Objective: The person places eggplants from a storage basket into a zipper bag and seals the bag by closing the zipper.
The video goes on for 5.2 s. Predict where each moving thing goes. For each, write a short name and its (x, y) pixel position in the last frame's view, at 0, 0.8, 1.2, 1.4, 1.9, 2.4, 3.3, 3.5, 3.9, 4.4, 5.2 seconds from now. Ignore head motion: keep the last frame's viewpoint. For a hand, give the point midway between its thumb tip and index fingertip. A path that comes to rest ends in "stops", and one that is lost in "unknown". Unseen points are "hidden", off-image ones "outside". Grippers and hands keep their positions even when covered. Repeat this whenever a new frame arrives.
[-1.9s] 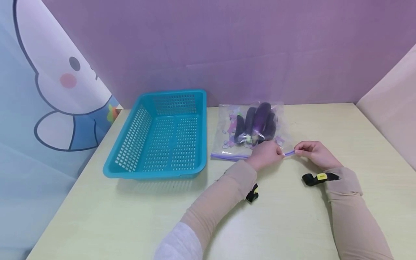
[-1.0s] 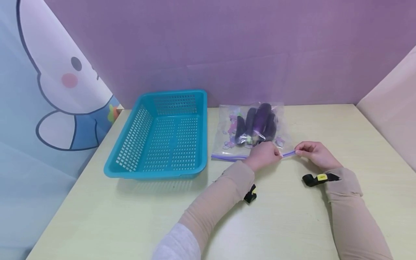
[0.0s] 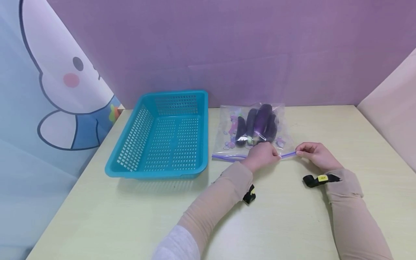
left hand: (279, 158) (277, 158) (276, 159) (275, 159) (274, 159) (273, 159) (271, 158) (270, 158) (269, 158) (267, 157) (263, 153)
right hand: (294, 153) (294, 153) (295, 152) (295, 152) (295, 151) (296, 151) (297, 150) (297, 149) (297, 149) (297, 149) (283, 151)

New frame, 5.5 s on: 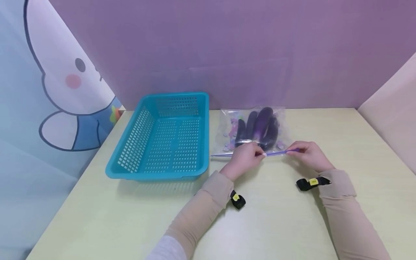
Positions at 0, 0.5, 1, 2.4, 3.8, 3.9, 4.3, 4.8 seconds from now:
left hand: (263, 156) (262, 155) (261, 154) (260, 154) (252, 154) (251, 154) (249, 154) (246, 153)
right hand: (285, 153) (287, 152) (289, 151) (293, 150) stops

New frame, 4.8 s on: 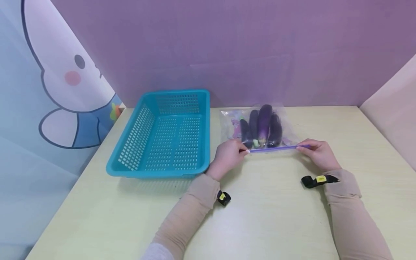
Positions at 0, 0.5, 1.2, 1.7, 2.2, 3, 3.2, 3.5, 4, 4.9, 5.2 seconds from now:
left hand: (247, 152) (245, 151) (242, 151) (240, 149) (239, 149) (235, 146) (235, 145) (234, 145) (234, 146) (231, 147) (229, 147)

